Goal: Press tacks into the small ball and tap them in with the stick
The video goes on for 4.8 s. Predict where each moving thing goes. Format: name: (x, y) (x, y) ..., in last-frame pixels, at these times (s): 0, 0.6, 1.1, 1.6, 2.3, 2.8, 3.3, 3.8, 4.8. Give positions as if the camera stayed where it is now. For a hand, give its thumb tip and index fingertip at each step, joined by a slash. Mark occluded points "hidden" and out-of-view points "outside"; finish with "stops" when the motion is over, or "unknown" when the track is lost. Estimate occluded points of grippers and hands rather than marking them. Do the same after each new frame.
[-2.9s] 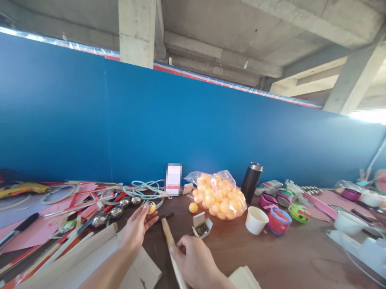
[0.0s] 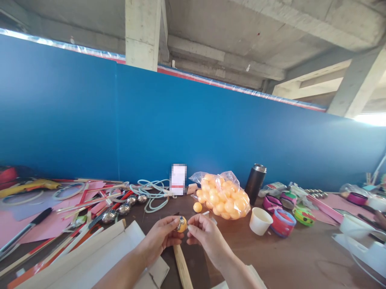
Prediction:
small orange ball studded with tacks: (182, 225) (181, 224) (182, 225) (182, 226) (182, 224) (181, 225) (180, 224) (180, 223) (155, 205)
wooden-handled hammer: (180, 261) (180, 261) (180, 261) (180, 261) (180, 261) (180, 261) (180, 261) (180, 261) (173, 229)
left hand: (179, 219)/(185, 221) (179, 218)/(184, 221) (180, 220)/(184, 224) (181, 220)/(184, 224) (181, 220)/(184, 220) (180, 220)/(183, 220) (182, 221)/(183, 219) (180, 219)/(183, 218) (154, 203)/(155, 202)
right hand: (189, 224)/(188, 224) (188, 225)/(190, 227) (186, 226)/(186, 227) (188, 226)/(189, 226) (187, 225)/(188, 227) (186, 224)/(187, 227) (185, 224)/(186, 227) (186, 222)/(187, 227) (186, 252)/(185, 245)

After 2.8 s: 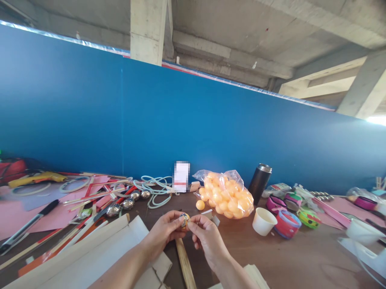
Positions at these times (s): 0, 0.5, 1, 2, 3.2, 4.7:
small orange ball studded with tacks: (185, 222) (184, 221) (184, 219) (158, 201) stops
wooden-handled hammer: (183, 257) (183, 257) (183, 257) (177, 225) (180, 224) (184, 245)
left hand: (184, 217)/(187, 217) (185, 218)/(187, 216) (183, 216)/(186, 215) (158, 199)/(158, 198) stops
right hand: (189, 221)/(190, 224) (188, 221)/(189, 224) (190, 219)/(190, 224) (189, 249)/(188, 241) (189, 248)/(188, 241) (197, 233)/(200, 243)

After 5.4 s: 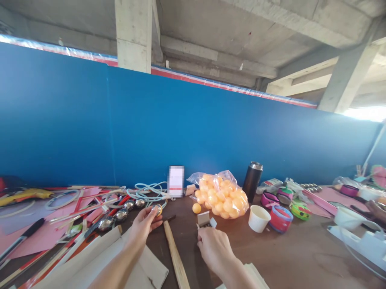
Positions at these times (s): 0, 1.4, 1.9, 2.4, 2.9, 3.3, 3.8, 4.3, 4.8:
small orange ball studded with tacks: (157, 210) (161, 212) (168, 215) (176, 222) (179, 227) stops
left hand: (157, 208)/(157, 208) (160, 209)/(159, 209) (169, 212)/(169, 211) (174, 218)/(178, 216) (177, 222)/(183, 221) stops
right hand: (205, 241)/(202, 246) (208, 233)/(204, 236) (201, 231)/(197, 232) (187, 231)/(187, 233) (184, 228)/(184, 229) (186, 227)/(187, 230) stops

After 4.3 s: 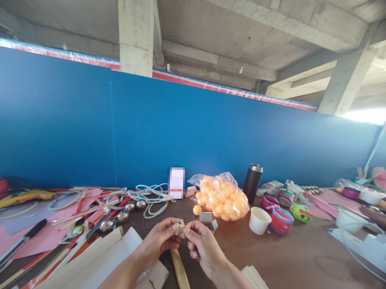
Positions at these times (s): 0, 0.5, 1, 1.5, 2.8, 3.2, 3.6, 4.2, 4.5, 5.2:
small orange ball studded with tacks: (180, 229) (179, 229) (180, 231) (180, 231) (155, 210) (155, 210) (156, 209) (153, 210) stops
wooden-handled hammer: (177, 262) (177, 262) (177, 262) (177, 262) (177, 229) (174, 231) (177, 227) (173, 232) stops
left hand: (178, 225)/(183, 223) (179, 225)/(184, 223) (180, 226)/(184, 224) (179, 225)/(183, 222) (153, 210)/(153, 206) (154, 210)/(154, 204) (154, 210)/(155, 203) (153, 211)/(153, 206) (153, 211)/(154, 209) (153, 211)/(154, 210)
right hand: (186, 229)/(188, 231) (186, 229)/(187, 233) (185, 229)/(187, 233) (185, 228)/(187, 233) (185, 256)/(186, 247) (187, 256)/(186, 248) (186, 254)/(187, 247) (186, 258)/(184, 249) stops

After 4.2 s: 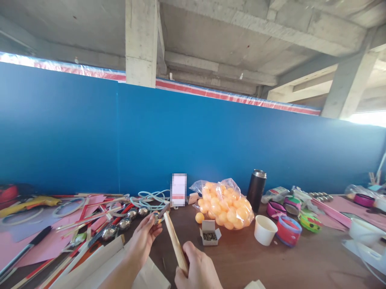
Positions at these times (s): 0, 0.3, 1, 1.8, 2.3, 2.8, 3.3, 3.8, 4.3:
small orange ball studded with tacks: (155, 218) (155, 219) (156, 220) (157, 220) (157, 220) (159, 220) (161, 221) stops
wooden-handled hammer: (175, 242) (175, 242) (176, 242) (179, 238) (183, 249) (184, 253) (184, 256) stops
left hand: (154, 219)/(155, 214) (155, 219)/(155, 216) (155, 219)/(156, 218) (155, 219)/(156, 218) (155, 219)/(156, 217) (157, 218)/(157, 218) (160, 219)/(160, 218) stops
right hand: (188, 270)/(186, 260) (189, 270)/(186, 261) (189, 269)/(187, 261) (190, 267)/(188, 260) (192, 267)/(189, 264) (188, 253)/(194, 261) (213, 231)/(213, 235) (211, 236)/(211, 238) (213, 235)/(212, 238)

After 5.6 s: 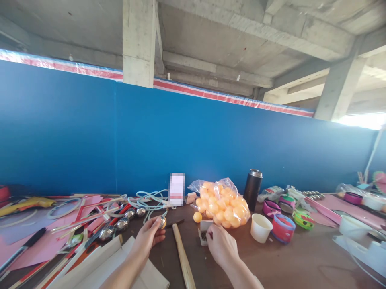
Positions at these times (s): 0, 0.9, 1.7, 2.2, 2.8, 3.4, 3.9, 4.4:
small orange ball studded with tacks: (162, 222) (163, 223) (164, 224) (164, 223) (164, 223) (165, 222) (175, 230) (179, 234)
left hand: (162, 219)/(162, 218) (163, 219)/(163, 218) (164, 219)/(164, 218) (164, 219)/(165, 218) (164, 219)/(165, 218) (164, 219)/(166, 217) (172, 226)/(178, 223) (177, 229)/(182, 232)
right hand: (211, 232)/(210, 237) (208, 236)/(208, 239) (209, 236)/(208, 238) (210, 231)/(210, 235) (207, 224)/(207, 228) (195, 228)/(198, 236) (189, 231)/(191, 239) (184, 236)/(184, 239)

